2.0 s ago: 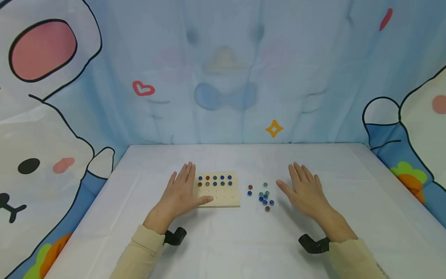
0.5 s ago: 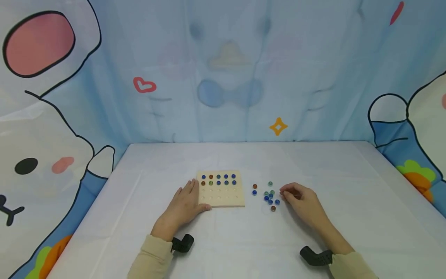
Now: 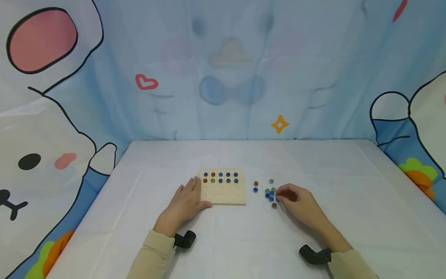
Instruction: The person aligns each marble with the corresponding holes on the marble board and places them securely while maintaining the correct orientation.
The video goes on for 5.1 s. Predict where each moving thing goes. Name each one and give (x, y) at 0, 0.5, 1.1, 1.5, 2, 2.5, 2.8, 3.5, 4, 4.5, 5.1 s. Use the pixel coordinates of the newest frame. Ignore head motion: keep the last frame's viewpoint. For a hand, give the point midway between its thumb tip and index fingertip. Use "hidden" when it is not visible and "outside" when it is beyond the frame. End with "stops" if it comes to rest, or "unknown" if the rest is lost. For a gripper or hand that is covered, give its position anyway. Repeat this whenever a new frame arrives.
blue glass marble: (278, 199) (276, 198) hidden hidden hidden hidden hidden hidden hidden hidden (205, 187)
right hand: (288, 193) (287, 196) (284, 191) (276, 186) (262, 182) (245, 182) (236, 183) (222, 183) (217, 184) (216, 184) (219, 182)

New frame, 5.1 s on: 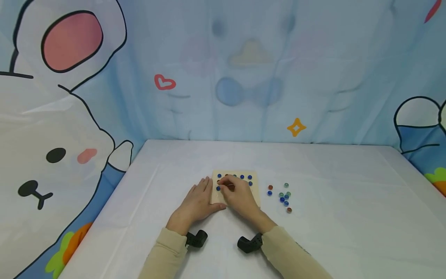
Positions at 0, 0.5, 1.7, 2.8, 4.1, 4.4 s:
right hand: (232, 183) (243, 180) (287, 181) (299, 188) stops

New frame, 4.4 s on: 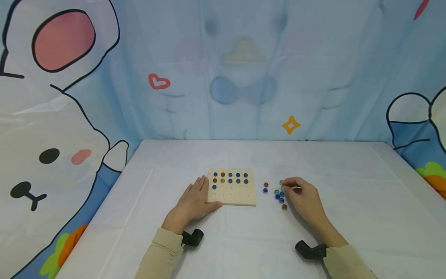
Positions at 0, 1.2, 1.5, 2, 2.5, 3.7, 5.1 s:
green glass marble: (283, 186) hidden hidden hidden hidden (222, 187) (222, 187)
right hand: (294, 183) (262, 177) (251, 180) (241, 184) (235, 183) (236, 185) (284, 181)

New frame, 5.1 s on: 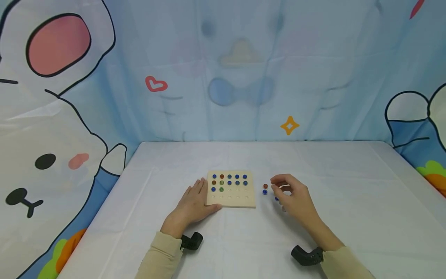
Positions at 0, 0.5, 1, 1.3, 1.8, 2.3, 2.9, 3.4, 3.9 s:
right hand: (283, 182) (293, 185) (294, 189) (293, 191) (293, 191) (293, 191) (294, 190) (291, 186) (276, 182)

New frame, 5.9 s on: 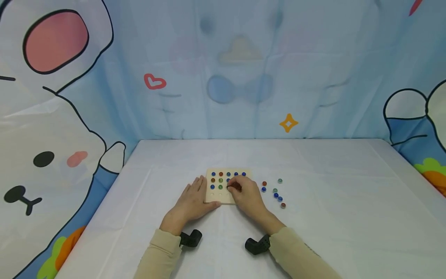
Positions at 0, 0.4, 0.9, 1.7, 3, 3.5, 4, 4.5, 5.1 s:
right hand: (240, 185) (240, 186) (241, 185) (256, 177) (290, 174) stops

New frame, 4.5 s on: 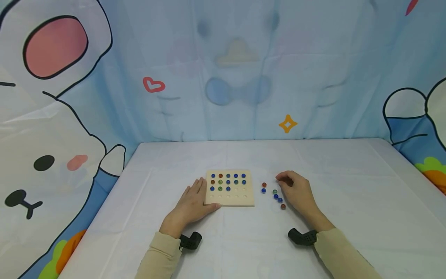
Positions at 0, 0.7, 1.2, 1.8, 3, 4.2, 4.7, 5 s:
green glass marble: (278, 180) (277, 179) (268, 176) (253, 180) (235, 188) stops
right hand: (289, 179) (289, 178) (279, 175) (266, 179) (246, 187) (246, 187) (253, 183) (262, 180)

